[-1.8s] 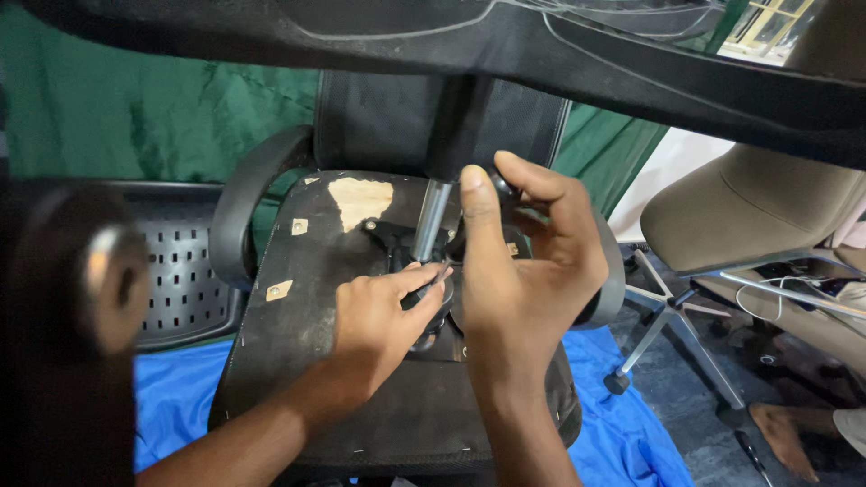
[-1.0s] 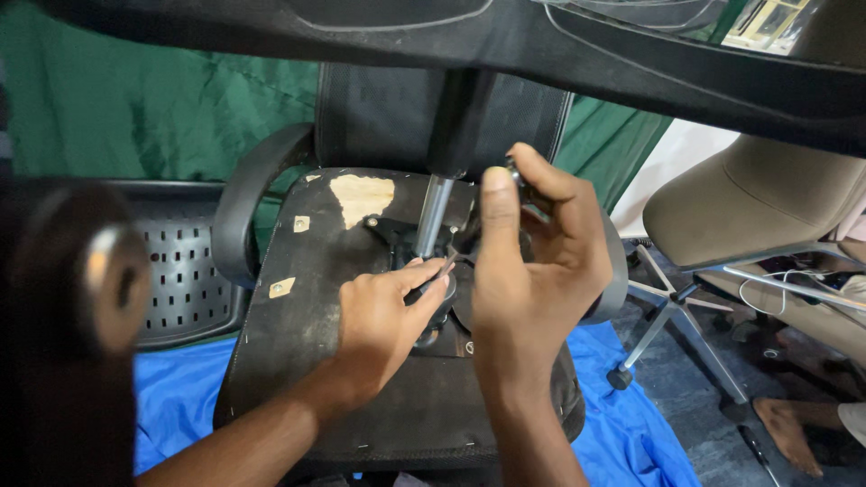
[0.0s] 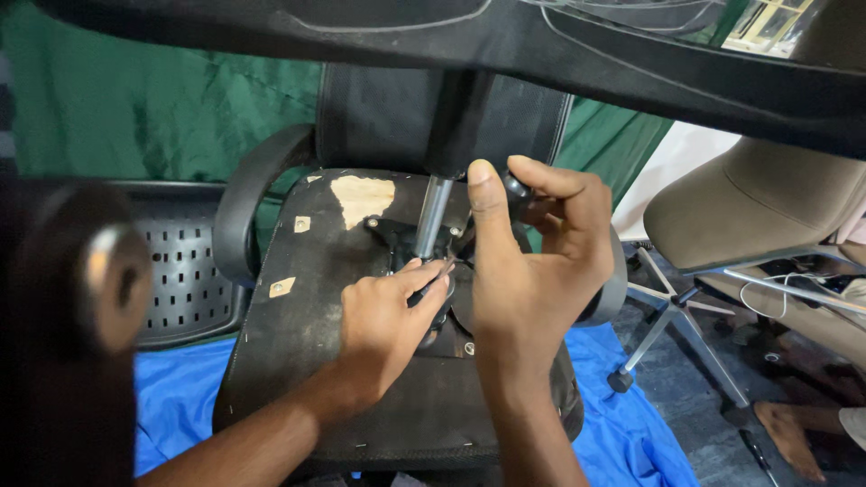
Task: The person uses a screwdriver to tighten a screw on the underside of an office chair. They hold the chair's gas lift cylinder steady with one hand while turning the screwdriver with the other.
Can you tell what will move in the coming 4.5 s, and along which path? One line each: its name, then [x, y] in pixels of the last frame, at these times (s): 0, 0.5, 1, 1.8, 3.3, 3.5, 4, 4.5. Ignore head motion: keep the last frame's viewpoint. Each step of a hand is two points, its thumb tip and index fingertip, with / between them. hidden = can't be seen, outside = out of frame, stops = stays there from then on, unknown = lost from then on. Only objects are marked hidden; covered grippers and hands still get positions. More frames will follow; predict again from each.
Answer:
right hand: [480, 177]/[510, 168] [503, 169]/[519, 158] [503, 186]/[515, 167] [490, 170]/[508, 166] [494, 191]/[509, 180] [473, 178]/[502, 181] [514, 169]/[531, 167] [512, 196]/[518, 179]

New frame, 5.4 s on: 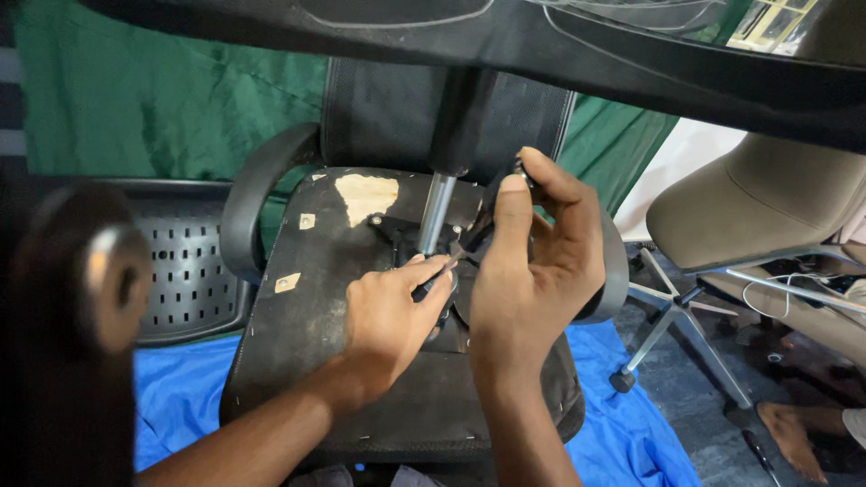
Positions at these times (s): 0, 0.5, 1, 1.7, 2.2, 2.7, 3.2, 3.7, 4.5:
right hand: [517, 187]/[526, 167] [505, 177]/[520, 157] [494, 170]/[520, 162] [499, 176]/[517, 162] [518, 179]/[523, 165] [478, 181]/[504, 173] [478, 167]/[510, 164] [477, 163]/[504, 179] [474, 179]/[502, 181]

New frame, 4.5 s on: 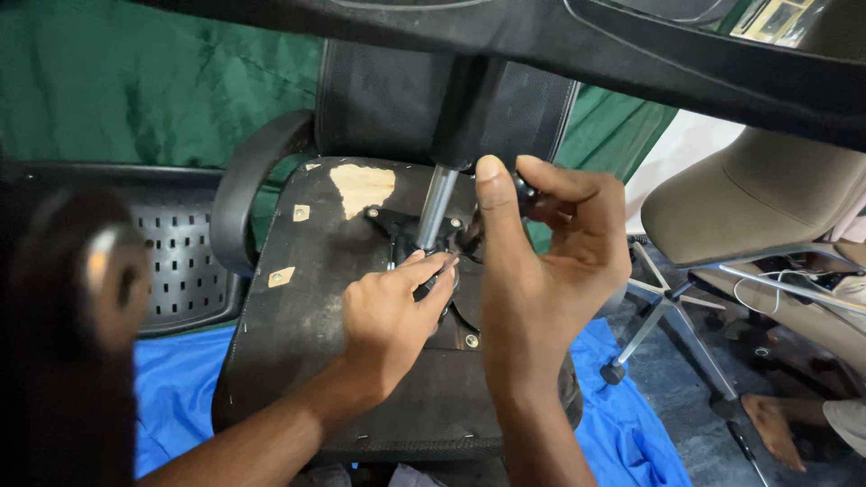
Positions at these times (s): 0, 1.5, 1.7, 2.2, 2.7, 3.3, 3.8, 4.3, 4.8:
right hand: [492, 174]/[522, 177] [513, 193]/[524, 173] [481, 165]/[514, 163] [482, 167]/[499, 179] [499, 163]/[521, 159] [500, 172]/[517, 161] [500, 173]/[523, 168] [493, 165]/[524, 168] [508, 160]/[537, 172]

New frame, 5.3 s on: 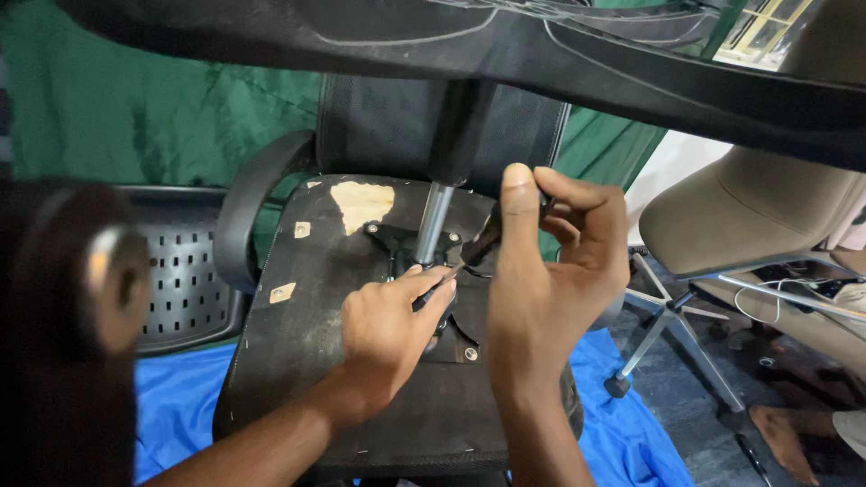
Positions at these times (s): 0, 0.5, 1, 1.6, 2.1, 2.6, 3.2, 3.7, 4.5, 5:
right hand: [520, 163]/[537, 168] [522, 187]/[529, 185] [522, 192]/[530, 177] [510, 185]/[536, 172] [521, 183]/[542, 182] [509, 191]/[534, 192] [520, 174]/[533, 163] [511, 204]/[524, 185] [520, 189]/[533, 169] [462, 230]/[527, 166]

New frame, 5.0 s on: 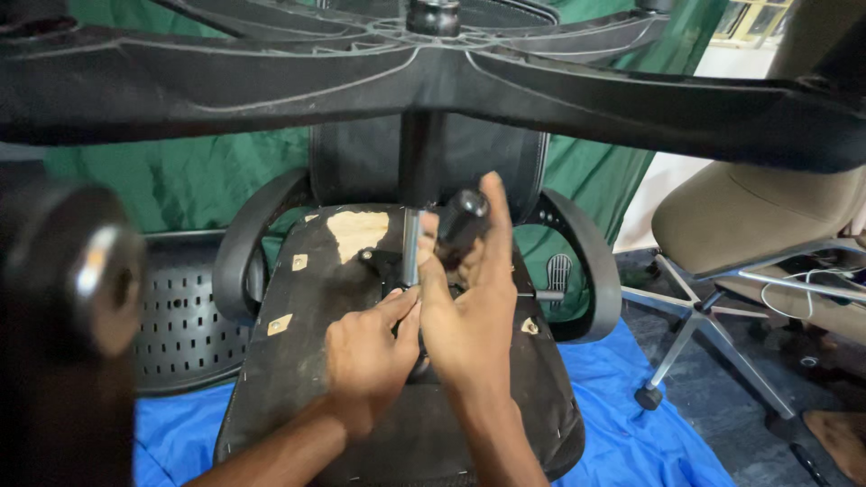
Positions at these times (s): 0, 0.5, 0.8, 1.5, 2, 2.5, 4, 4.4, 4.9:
black-handled screwdriver: [449, 248] [432, 243] [429, 245] [421, 272] [410, 255] [370, 288] [375, 300] stops
left hand: [419, 307]/[420, 285] [417, 313]/[419, 302] [419, 307]/[417, 295] [414, 315]/[414, 309] [377, 323]/[385, 299] [368, 353]/[367, 337] [370, 371]/[358, 357] stops
right hand: [422, 250]/[481, 184] [405, 273]/[408, 252] [405, 269]/[410, 248] [385, 248]/[395, 223] [376, 252]/[396, 213] [349, 287]/[371, 235] [374, 249]/[389, 223] [375, 249]/[387, 232] [394, 236]/[380, 228]

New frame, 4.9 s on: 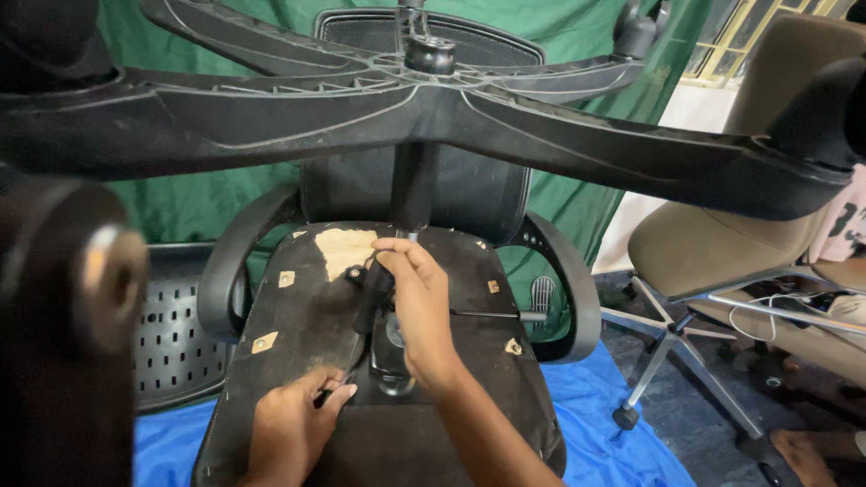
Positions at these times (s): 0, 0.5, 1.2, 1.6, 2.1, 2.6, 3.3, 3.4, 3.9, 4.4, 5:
black-handled screwdriver: [365, 317] [371, 322] [364, 335] [358, 341] [344, 343] [339, 337] [348, 341] [345, 337] [345, 337] [347, 333] [342, 329]
right hand: [384, 257]/[371, 248] [394, 258]/[388, 248] [368, 268]/[367, 244] [348, 284]/[355, 271] [324, 299]/[333, 287] [334, 293]/[319, 285] [339, 291]/[334, 278] [316, 307]/[324, 291] [337, 300]/[333, 274] [314, 312]/[328, 291] [317, 324]/[334, 294]

